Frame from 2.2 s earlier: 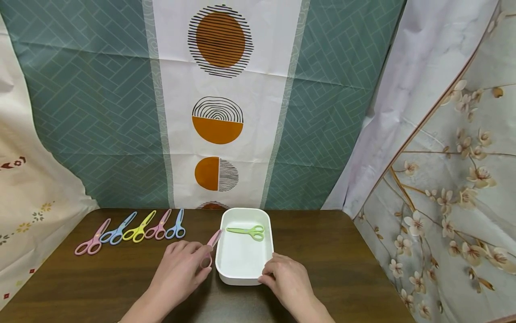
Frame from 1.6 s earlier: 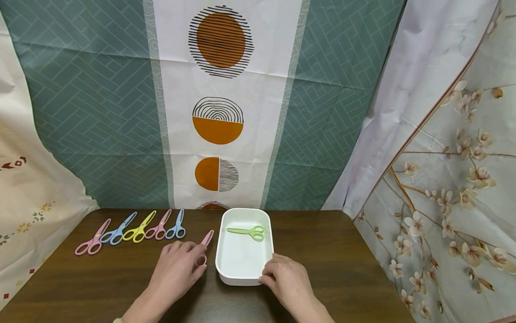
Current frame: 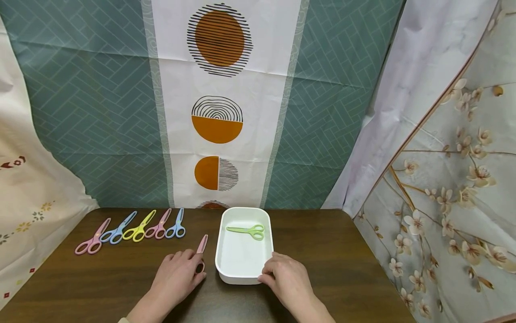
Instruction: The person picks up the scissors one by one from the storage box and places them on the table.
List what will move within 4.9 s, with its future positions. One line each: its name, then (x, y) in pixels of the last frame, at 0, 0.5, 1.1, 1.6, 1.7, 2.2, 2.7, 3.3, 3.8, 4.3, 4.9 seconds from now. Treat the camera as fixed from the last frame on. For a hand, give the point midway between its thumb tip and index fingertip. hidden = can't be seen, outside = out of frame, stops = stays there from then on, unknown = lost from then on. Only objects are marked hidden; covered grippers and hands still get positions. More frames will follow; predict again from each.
pink plastic scissors: (199, 252) (198, 253) (199, 253) (199, 251) (199, 250) (199, 247) (198, 240) (199, 232) (198, 226) stops
left hand: (200, 271) (203, 280) (203, 281) (203, 279) (204, 278) (205, 274) (204, 263) (205, 252) (204, 245) stops

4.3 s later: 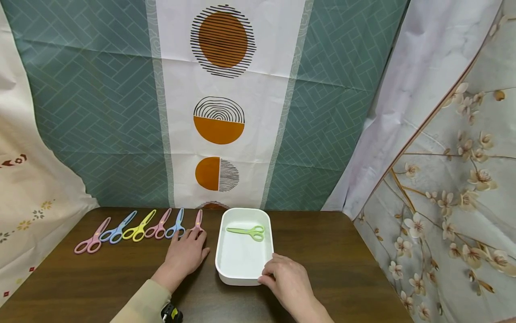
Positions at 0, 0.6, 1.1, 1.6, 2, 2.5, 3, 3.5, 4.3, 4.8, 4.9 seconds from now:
left hand: (204, 243) (204, 241) (203, 241) (203, 241) (203, 241) (204, 239) (211, 236) (227, 240) (247, 241) (253, 241) (253, 241)

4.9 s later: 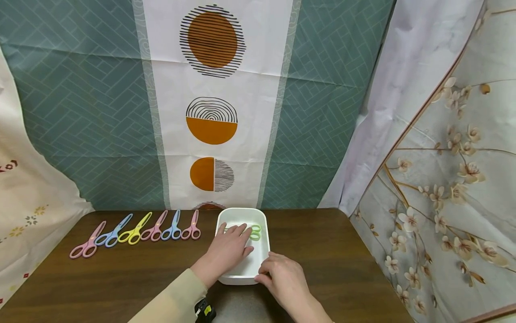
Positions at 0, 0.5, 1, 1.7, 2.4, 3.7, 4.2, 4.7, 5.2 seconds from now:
green plastic scissors: (251, 231) (251, 231) (249, 232) (249, 232) (248, 232) (243, 244) (242, 241) (243, 242) (245, 244)
left hand: (249, 240) (251, 240) (252, 244) (253, 246) (251, 250) (243, 255) (250, 251) (249, 254) (246, 255)

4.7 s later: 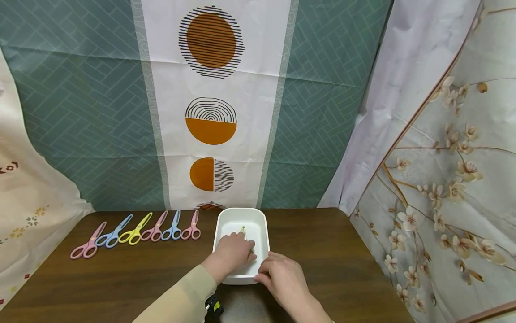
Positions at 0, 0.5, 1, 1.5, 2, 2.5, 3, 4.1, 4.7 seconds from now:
green plastic scissors: (243, 241) (244, 243) (245, 242) (245, 242) (246, 243) (245, 239) (240, 237) (221, 237) (208, 239)
left hand: (249, 254) (246, 255) (244, 254) (242, 254) (243, 254) (242, 251) (237, 249) (218, 251) (207, 252)

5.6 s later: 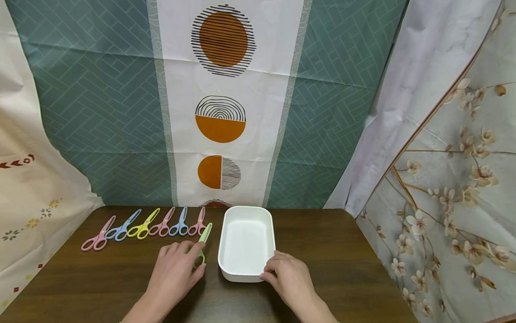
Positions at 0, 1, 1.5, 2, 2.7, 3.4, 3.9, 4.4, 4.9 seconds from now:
green plastic scissors: (202, 242) (194, 254) (192, 256) (190, 255) (188, 256) (187, 257) (176, 257) (159, 259) (140, 260)
left hand: (201, 256) (195, 267) (192, 270) (190, 271) (192, 271) (192, 278) (182, 280) (165, 280) (145, 282)

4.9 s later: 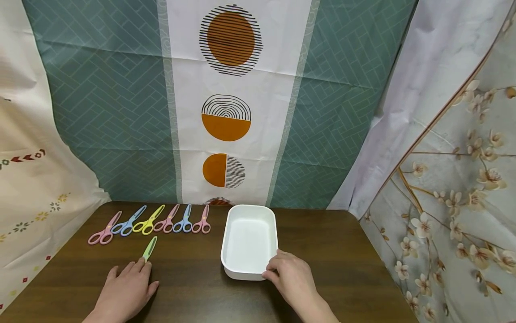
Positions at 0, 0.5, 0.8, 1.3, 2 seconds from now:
green plastic scissors: (145, 256) (125, 259) (111, 260) (100, 261) (91, 261)
left hand: (149, 277) (129, 279) (117, 282) (103, 283) (93, 284)

